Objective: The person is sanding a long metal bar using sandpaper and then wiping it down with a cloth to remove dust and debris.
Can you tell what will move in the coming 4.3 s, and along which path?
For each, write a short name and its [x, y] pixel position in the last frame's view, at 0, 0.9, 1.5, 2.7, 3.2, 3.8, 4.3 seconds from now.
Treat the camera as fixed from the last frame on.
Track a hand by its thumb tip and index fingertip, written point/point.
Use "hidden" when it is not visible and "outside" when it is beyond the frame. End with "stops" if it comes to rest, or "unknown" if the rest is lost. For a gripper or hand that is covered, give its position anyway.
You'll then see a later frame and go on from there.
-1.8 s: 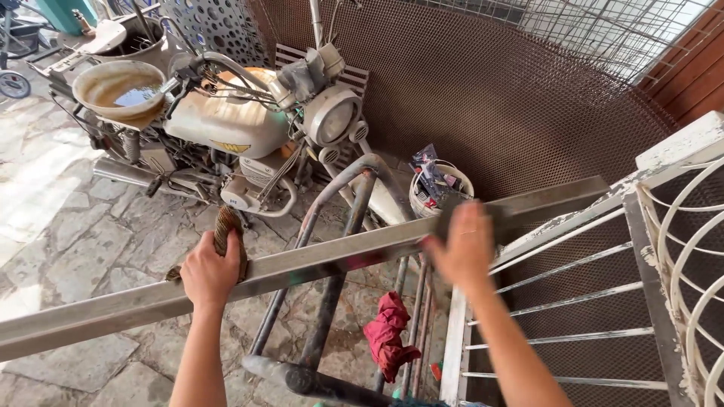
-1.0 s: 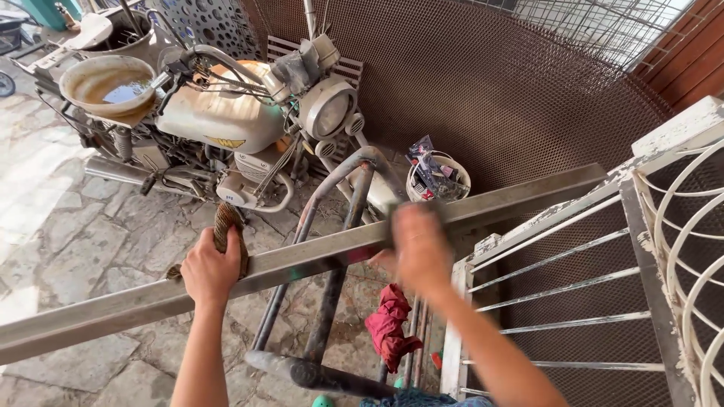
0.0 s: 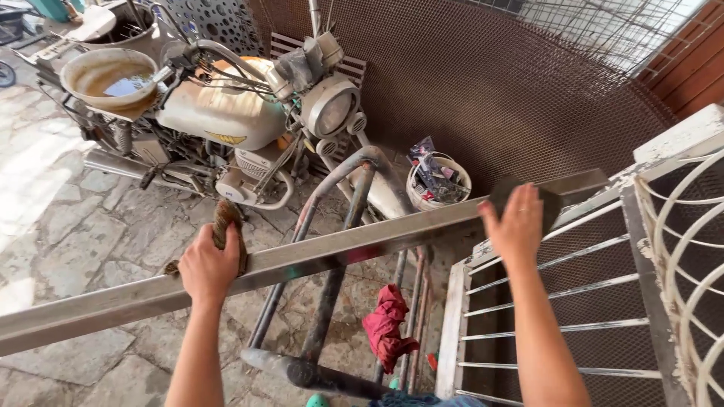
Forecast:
black sandpaper sheet: [523, 206] [540, 199] [457, 216] [588, 187] [479, 211] [426, 223] [442, 218]
left hand: [234, 230]/[223, 240] [229, 229]/[216, 241] [231, 226]/[217, 240] [222, 227]/[209, 251] [225, 227]/[214, 250] [235, 230]/[220, 241] [233, 230]/[223, 234]
right hand: [477, 205]/[517, 185] [493, 205]/[530, 180] [421, 249]/[435, 206] [543, 187]/[575, 165] [440, 218]/[458, 195] [394, 255]/[404, 211] [402, 236]/[425, 198]

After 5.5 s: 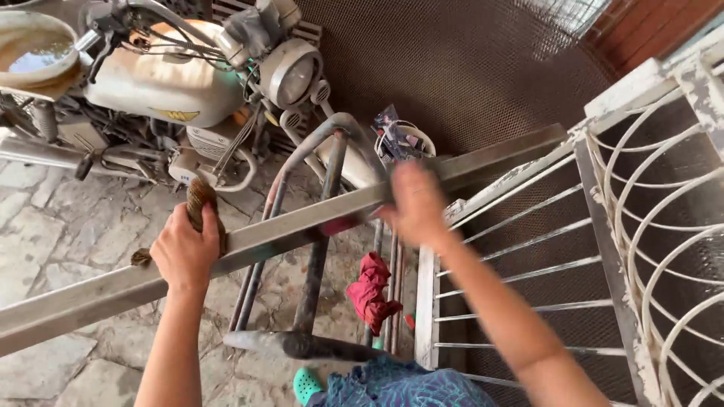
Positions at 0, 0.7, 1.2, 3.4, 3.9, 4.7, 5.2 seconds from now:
black sandpaper sheet: [412, 184] [357, 214] [358, 212] hidden [307, 334] [297, 346] [357, 306]
tan knitted cloth: [200, 215] [439, 217] [489, 210] [539, 145] [573, 162] [335, 214] [347, 219]
left hand: [208, 209]/[193, 214] [431, 263]/[423, 198] [335, 230]/[335, 204] unknown
right hand: [372, 211]/[395, 167] [461, 207]/[446, 183] [507, 193]/[502, 195] [518, 116]/[542, 109] [599, 138]/[587, 144] [320, 209]/[325, 174] [407, 261]/[354, 281]

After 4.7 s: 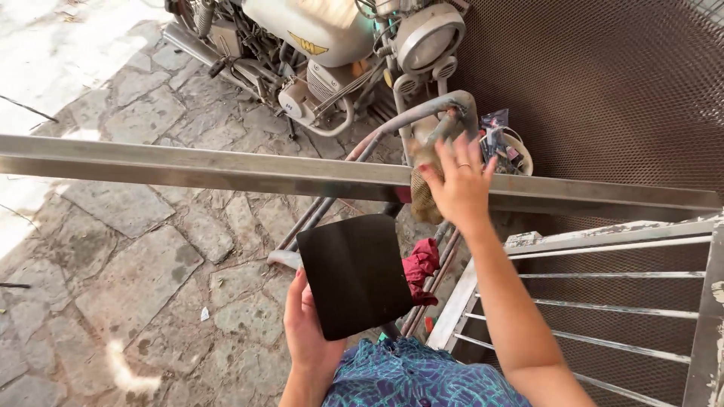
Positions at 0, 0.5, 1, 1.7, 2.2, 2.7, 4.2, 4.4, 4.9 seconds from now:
black sandpaper sheet: [355, 275] [418, 269] [652, 208] [682, 187] [604, 192] [602, 194] [668, 190] [568, 188] [608, 191]
tan knitted cloth: [432, 179] [446, 184] [456, 190] [455, 187] [456, 190] [457, 189] [458, 191] stops
left hand: [305, 270]/[337, 257] [388, 245]/[386, 251] [470, 168]/[452, 151] [464, 163]/[438, 163] [461, 163]/[438, 161] [461, 163]/[439, 161] [462, 158]/[437, 163] [464, 160]/[438, 165] [463, 154]/[440, 168]
right hand: [420, 168]/[437, 138] [489, 248]/[427, 244] [649, 211]/[627, 221] [627, 183]/[682, 172] [587, 177]/[642, 167] [530, 226]/[591, 193] [616, 171]/[643, 169] [516, 204]/[559, 164] [555, 197]/[602, 174]

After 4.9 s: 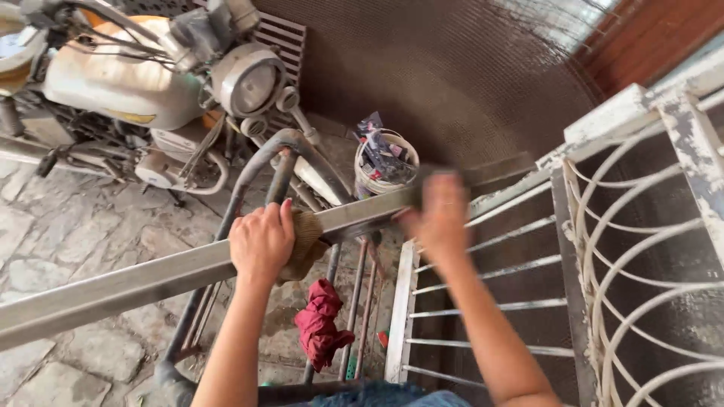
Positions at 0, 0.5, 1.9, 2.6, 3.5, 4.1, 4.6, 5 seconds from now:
black sandpaper sheet: [439, 192] [369, 213] [532, 397] [494, 253] [505, 172] [472, 179] [500, 172] [471, 182]
tan knitted cloth: [301, 243] [300, 243] [525, 173] [252, 245] [210, 260] stops
left hand: [290, 205]/[276, 225] [288, 203]/[279, 224] [528, 193]/[518, 141] [241, 268]/[232, 217] [207, 276]/[172, 231] stops
right hand: [399, 212]/[429, 177] [321, 252]/[350, 199] [536, 399]/[532, 393] [515, 244]/[506, 247] [455, 180]/[483, 169] [430, 188]/[454, 172] [456, 170]/[485, 158] [427, 194]/[458, 169]

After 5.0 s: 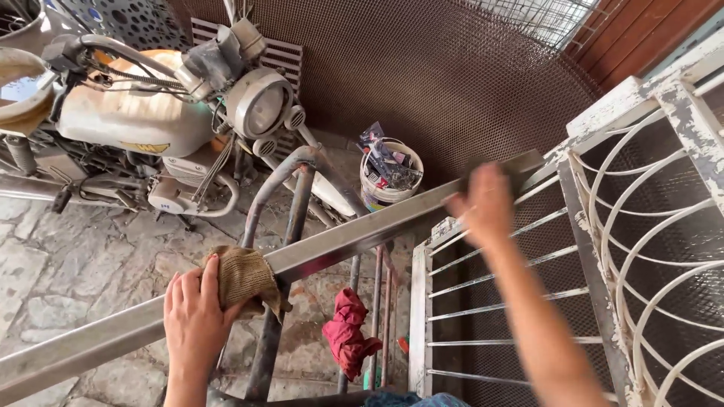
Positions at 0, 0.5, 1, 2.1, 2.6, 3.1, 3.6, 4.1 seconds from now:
black sandpaper sheet: [489, 183] [399, 216] [389, 223] [370, 236] [415, 214] [379, 235] [325, 270] [349, 248]
right hand: [447, 199]/[474, 171] [351, 247]/[377, 211] [350, 269]/[366, 207] [323, 290]/[349, 223] [377, 228]/[406, 199] [336, 259]/[371, 212] [280, 319]/[303, 250] [303, 276]/[342, 219]

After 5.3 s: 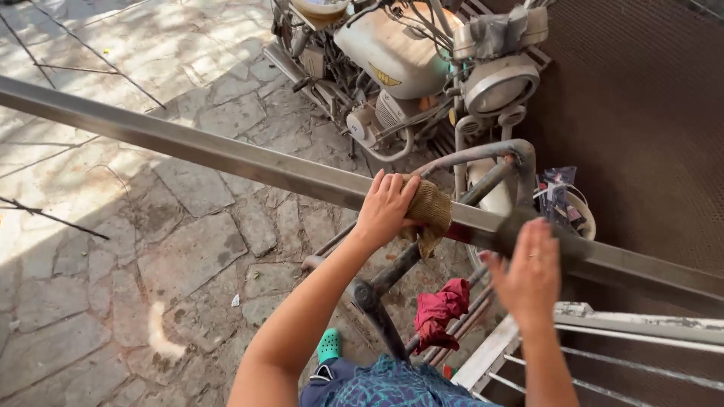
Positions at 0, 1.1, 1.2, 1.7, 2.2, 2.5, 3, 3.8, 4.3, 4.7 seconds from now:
black sandpaper sheet: [541, 243] [632, 263] [616, 258] [532, 238] [550, 243] [644, 259] [581, 250] [712, 276] outside outside
left hand: [416, 226]/[417, 177] [413, 222]/[413, 174] [414, 222]/[414, 174] [414, 223]/[414, 175] [417, 223]/[416, 174] [413, 222]/[415, 174] [414, 221]/[416, 172] [412, 218]/[415, 171] [410, 214]/[415, 167] [416, 211]/[414, 167]
right hand: [477, 256]/[526, 225] [555, 249]/[623, 233] [540, 239]/[608, 226] [481, 231]/[525, 212] [480, 250]/[528, 216] [586, 241]/[643, 232] [529, 253]/[576, 223] [666, 244]/outside [690, 220]/outside outside

